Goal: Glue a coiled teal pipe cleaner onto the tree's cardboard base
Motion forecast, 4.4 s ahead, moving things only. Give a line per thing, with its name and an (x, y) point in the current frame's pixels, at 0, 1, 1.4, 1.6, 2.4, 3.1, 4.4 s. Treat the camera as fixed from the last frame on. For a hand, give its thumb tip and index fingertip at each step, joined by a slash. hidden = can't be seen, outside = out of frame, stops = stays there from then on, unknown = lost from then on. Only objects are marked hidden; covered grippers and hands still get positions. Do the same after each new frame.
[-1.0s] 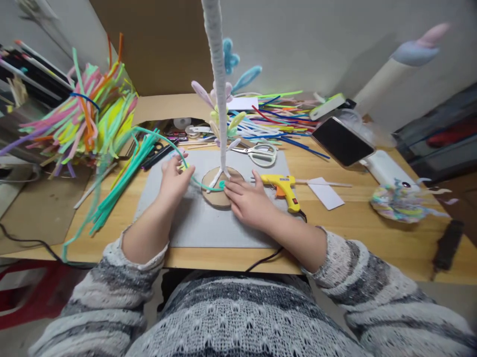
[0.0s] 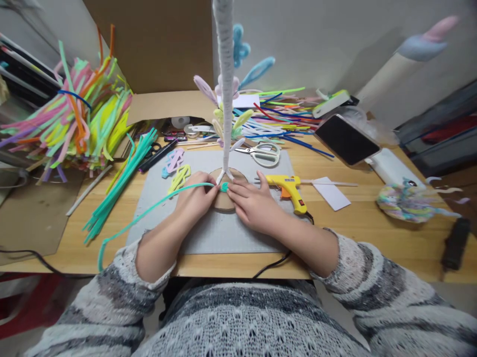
long teal pipe cleaner with coiled end: (157, 204) (164, 185) (167, 184) (166, 184) (165, 187) (164, 186) (160, 185)
left hand: (218, 185)/(215, 186) (223, 179)/(220, 183) (220, 179)/(222, 181) (221, 179)/(221, 181) (220, 181)/(224, 183) (222, 187)/(222, 184) (220, 192)/(225, 193)

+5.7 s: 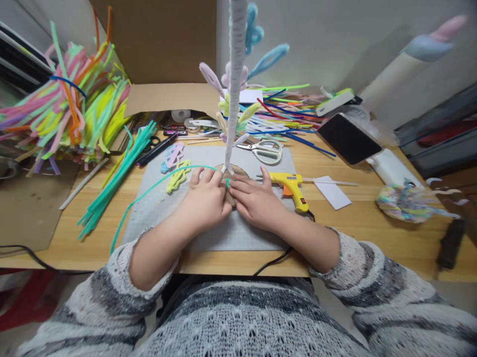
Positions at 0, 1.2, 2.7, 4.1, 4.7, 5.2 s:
left hand: (227, 199)/(225, 196) (219, 187)/(224, 187) (229, 185)/(224, 187) (221, 202)/(229, 188) stops
right hand: (235, 200)/(225, 194) (237, 199)/(224, 192) (240, 194)/(229, 190) (238, 197)/(227, 194) (241, 197)/(227, 192) (239, 188)/(232, 189)

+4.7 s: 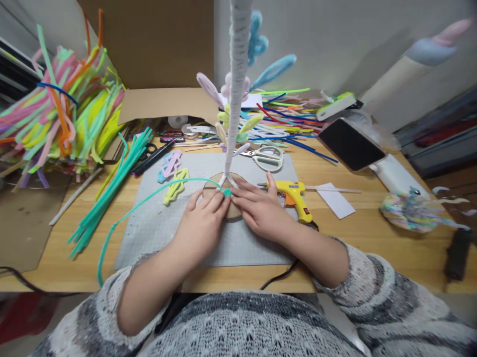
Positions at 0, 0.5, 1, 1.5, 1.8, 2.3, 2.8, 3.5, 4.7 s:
yellow hot glue gun: (293, 191) (293, 191) (293, 191) (293, 191) (293, 191) (293, 191) (293, 191) (291, 192) (284, 172)
right hand: (242, 208)/(227, 203) (240, 199)/(232, 200) (226, 191)/(228, 196) (243, 194)/(245, 201) (269, 274)/(282, 277) (228, 196)/(225, 198) (226, 188)/(227, 190) (291, 206)/(303, 204) (269, 187)/(273, 187)

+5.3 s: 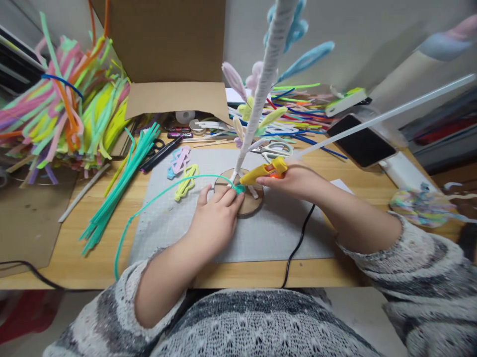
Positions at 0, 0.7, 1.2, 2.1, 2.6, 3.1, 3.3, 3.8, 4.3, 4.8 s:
long teal pipe cleaner with coiled end: (160, 194) (159, 195) (160, 193) (160, 194) (160, 194) (159, 194) (158, 194) (159, 194) (158, 195) (151, 209)
yellow hot glue gun: (267, 171) (265, 171) (272, 170) (279, 180) (277, 183) (274, 191) (277, 198) (311, 187) (312, 189) (312, 191)
right hand: (257, 180)/(260, 181) (253, 181)/(259, 181) (259, 181)/(267, 182) (265, 189)/(267, 187) (266, 194)/(267, 191) (264, 202)/(272, 200) (267, 209)/(276, 204) (305, 185)/(301, 193) (252, 187)/(248, 186) (185, 187)/(183, 187)

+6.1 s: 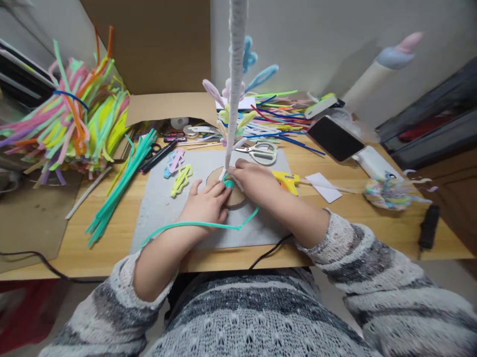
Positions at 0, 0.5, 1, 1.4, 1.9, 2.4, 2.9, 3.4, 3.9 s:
long teal pipe cleaner with coiled end: (227, 227) (227, 234) (230, 240) (231, 241) (230, 253) (231, 253) (228, 249) (231, 255) (226, 273)
right hand: (234, 178)/(229, 178) (238, 180)/(232, 182) (241, 183)/(235, 185) (242, 186)/(235, 187) (243, 188)/(235, 189) (241, 188)/(232, 186) (241, 188)/(237, 189) (242, 191)/(235, 192) (239, 195)/(231, 197)

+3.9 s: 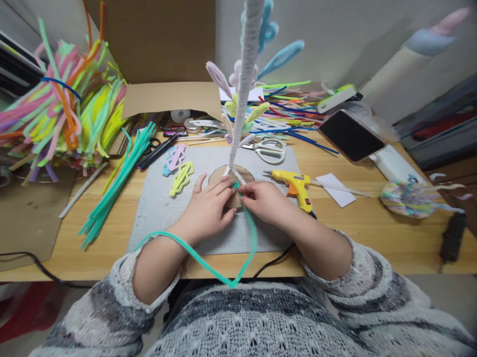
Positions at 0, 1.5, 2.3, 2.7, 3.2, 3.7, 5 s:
long teal pipe cleaner with coiled end: (228, 283) (190, 255) (183, 256) (176, 249) (175, 244) (170, 244) (172, 262)
left hand: (235, 210)/(239, 194) (230, 205)/(239, 193) (227, 203)/(241, 193) (227, 199)/(232, 199) (227, 198)/(230, 188) (230, 200)/(234, 181) (229, 199)/(233, 184)
right hand: (243, 197)/(234, 199) (246, 197)/(240, 199) (240, 206)/(229, 183) (240, 210)/(228, 186) (240, 211)/(228, 186) (250, 205)/(233, 175) (244, 182)/(241, 185)

